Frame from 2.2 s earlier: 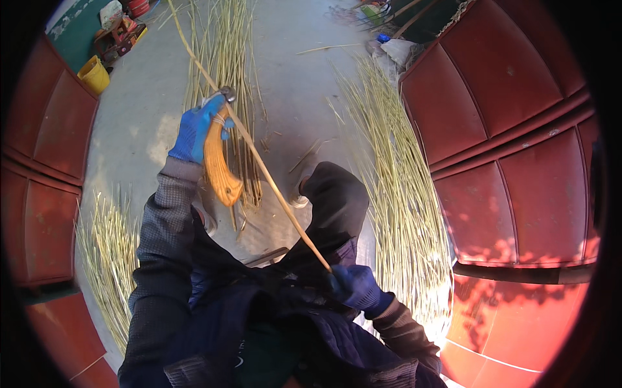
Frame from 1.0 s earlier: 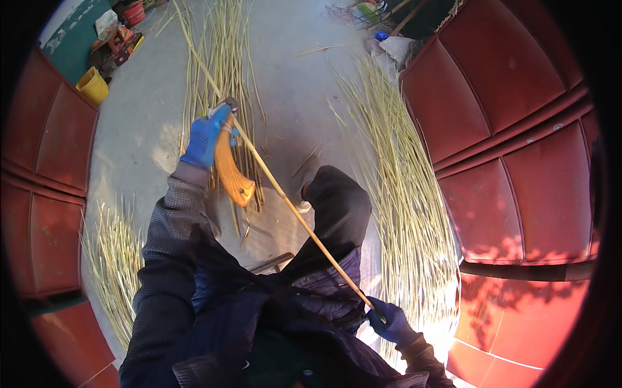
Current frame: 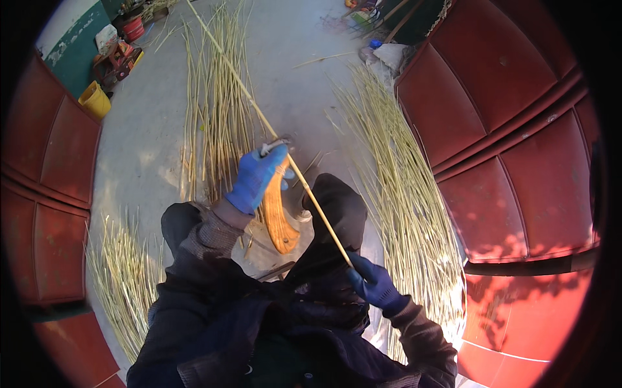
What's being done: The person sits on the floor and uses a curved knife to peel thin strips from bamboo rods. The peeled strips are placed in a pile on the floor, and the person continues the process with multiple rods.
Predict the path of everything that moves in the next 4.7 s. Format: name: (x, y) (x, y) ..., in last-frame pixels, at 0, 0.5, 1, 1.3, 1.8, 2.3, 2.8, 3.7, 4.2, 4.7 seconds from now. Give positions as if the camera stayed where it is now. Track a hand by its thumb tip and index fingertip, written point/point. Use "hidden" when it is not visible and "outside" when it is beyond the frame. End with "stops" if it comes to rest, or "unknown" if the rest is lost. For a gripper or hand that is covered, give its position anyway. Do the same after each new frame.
curved knife with wooden handle: (274, 199) (188, 137) (84, 110) (126, 150) (195, 187) (206, 202) (195, 207) (167, 182) (165, 167) (167, 190)
thin bamboo rod: (284, 150) (240, 166) (387, 162) (385, 188) (358, 167) (377, 180) hidden hidden hidden hidden
thin bamboo rod: (252, 91) (252, 91) (252, 91) (252, 91) (252, 91) (252, 91) (252, 91) (243, 93) (240, 91) (248, 106)
left hand: (281, 149)/(288, 149) (192, 97)/(193, 95) (71, 86)/(77, 81) (128, 115)/(136, 115) (214, 159)/(213, 165) (221, 169)/(222, 175) (205, 180)/(206, 185) (164, 175)/(169, 180) (164, 159)/(166, 171) (169, 185)/(173, 183)
right hand: (349, 276)/(349, 257) (371, 333)/(373, 332) (422, 366)/(422, 367) (420, 339)/(420, 341) (382, 247)/(382, 249) (402, 233)/(402, 238) (348, 157)/(351, 150) (263, 131)/(268, 129) (259, 132)/(264, 134) (287, 183)/(290, 187)

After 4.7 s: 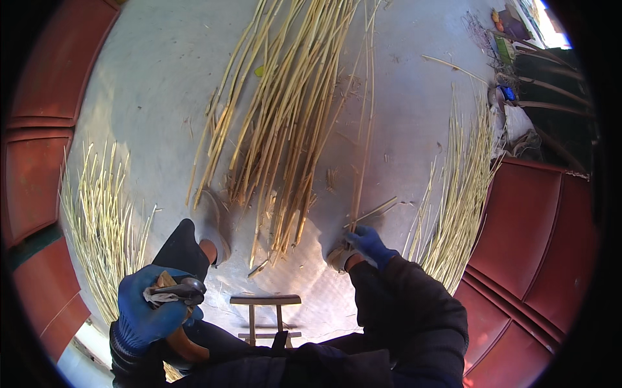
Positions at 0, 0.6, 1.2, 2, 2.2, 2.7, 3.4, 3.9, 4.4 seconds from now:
curved knife with wooden handle: (177, 318) (188, 329) (178, 326) outside outside outside (191, 345) (251, 361) (124, 284)
thin bamboo rod: (369, 126) (373, 347) outside hidden hidden hidden hidden outside outside
left hand: (179, 304)/(183, 281) (199, 309)/(204, 294) (184, 312)/(192, 293) outside outside outside (182, 353)/(178, 317) (260, 363)/(273, 337) (84, 266)/(97, 221)
right hand: (344, 232)/(343, 236) (350, 302)/(343, 295) (350, 350)/(329, 340) outside outside outside outside (312, 385)/(318, 371) outside

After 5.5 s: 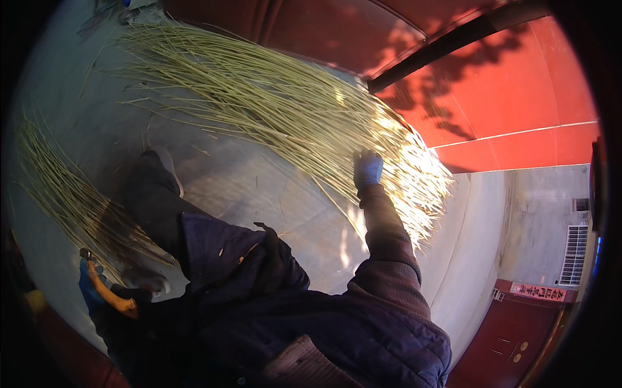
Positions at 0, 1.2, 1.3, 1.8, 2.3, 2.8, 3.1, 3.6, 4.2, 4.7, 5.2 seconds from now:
curved knife with wooden handle: (103, 289) (86, 309) (86, 309) (89, 311) (104, 304) (155, 331) (155, 332) (157, 329) (145, 331) (124, 308) (74, 302)
thin bamboo rod: hidden (105, 196) (106, 195) (82, 199) (55, 208) (41, 240) (47, 239) (65, 232) (72, 270) (69, 265) (80, 286)
left hand: (83, 265)/(90, 261) (78, 293)/(85, 289) (79, 294)/(86, 292) (70, 289)/(79, 282) (73, 283)/(79, 274) (151, 320)/(142, 312) (150, 319)/(140, 311) (151, 318)/(143, 311) (134, 312)/(123, 308) (90, 280)/(95, 277) (48, 290)/(50, 282)
right hand: (357, 162)/(357, 153) (138, 230)/(141, 217) (139, 230)/(142, 218) (105, 216)/(111, 218) (83, 242)/(95, 240) (60, 261)/(65, 257) (65, 269)/(72, 263) (108, 289)/(112, 284) (99, 301)/(107, 299) (117, 290)/(115, 284) (242, 251)/(230, 252)

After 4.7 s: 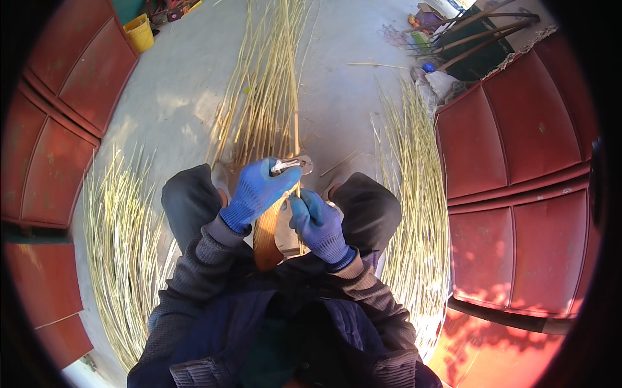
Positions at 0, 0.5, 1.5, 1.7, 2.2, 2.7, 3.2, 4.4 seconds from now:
curved knife with wooden handle: (272, 213) (214, 120) (209, 129) (253, 156) (181, 116) (105, 100) (216, 154) (240, 159)
thin bamboo rod: (296, 136) (271, 148) (277, 167) (292, 153) (266, 189) (386, 181) (417, 247) hidden
left hand: (295, 170)/(290, 170) (222, 78)/(226, 81) (211, 87)/(218, 89) (260, 109)/(264, 108) (178, 76)/(185, 80) (103, 71)/(112, 68) (238, 116)/(241, 123) (254, 134)/(256, 143)
right hand: (295, 205)/(295, 199) (369, 301)/(369, 295) (368, 309)/(368, 295) (345, 260)/(350, 235) (369, 302)/(369, 291) (414, 328)/(415, 323) (417, 301)/(415, 303) (317, 155)/(321, 158)

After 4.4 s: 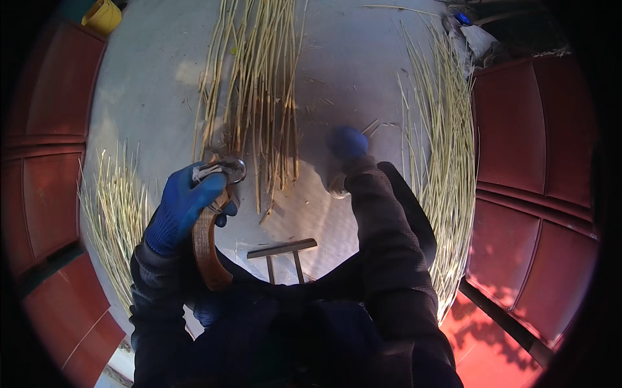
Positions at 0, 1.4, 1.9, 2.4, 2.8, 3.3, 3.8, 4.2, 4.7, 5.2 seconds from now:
curved knife with wooden handle: (207, 223) (191, 218) (202, 260) (238, 345) (236, 343) (225, 334) (226, 333) (236, 326) (235, 323) (248, 220)
thin bamboo rod: hidden (328, 143) (353, 222) (343, 199) (349, 239) (275, 270) (274, 272) (312, 277) (312, 293) (314, 189)
left hand: (220, 179)/(229, 182) (190, 164)/(208, 157) (218, 222)/(227, 215) (268, 341)/(261, 327) (267, 341)/(263, 323) (259, 333)/(247, 316) (258, 327)/(241, 306) (274, 321)/(254, 301) (285, 315)/(259, 287) (262, 108)/(282, 105)
right hand: (329, 138)/(334, 139) (336, 202)/(314, 185) (359, 242)/(328, 236) (329, 225)/(304, 209) (342, 250)/(310, 224) (266, 314)/(245, 288) (281, 284)/(251, 264) (485, 124)/(344, 50) (418, 232)/(323, 197) (333, 257)/(341, 246)

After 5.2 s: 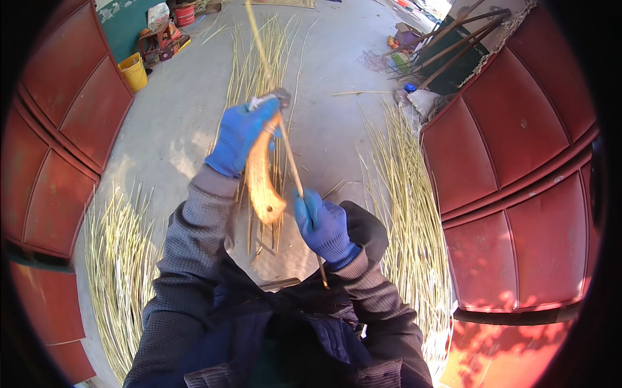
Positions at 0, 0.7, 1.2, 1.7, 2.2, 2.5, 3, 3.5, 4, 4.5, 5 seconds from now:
curved knife with wooden handle: (259, 160) (289, 203) (217, 149) (280, 207) (189, 126) (138, 101) (180, 157) (201, 168) (227, 200) (226, 196) (213, 189)
thin bamboo rod: (288, 147) (307, 170) (272, 185) (299, 183) (269, 185) (290, 221) (408, 276) (391, 246) hidden hidden hidden
thin bamboo rod: (294, 107) (294, 107) (294, 107) (294, 107) (294, 107) (294, 107) (294, 107) (294, 107) (294, 107) (294, 107) (277, 127)
left hand: (273, 107)/(277, 115) (304, 154)/(305, 159) (222, 105)/(226, 118) (288, 158)/(290, 165) (191, 90)/(195, 91) (131, 72)/(139, 72) (188, 128)/(195, 122) (215, 158)/(217, 146) (242, 164)/(243, 176) (235, 170)/(238, 180) (220, 172)/(221, 188)
right hand: (303, 209)/(306, 198) (321, 225)/(326, 209) (370, 331)/(368, 322) (318, 242)/(318, 231) (391, 376)/(392, 377) outside (411, 356)/(411, 359) (397, 327)/(395, 328) (421, 293)/(429, 291) (300, 191)/(306, 193) (287, 226)/(291, 229)

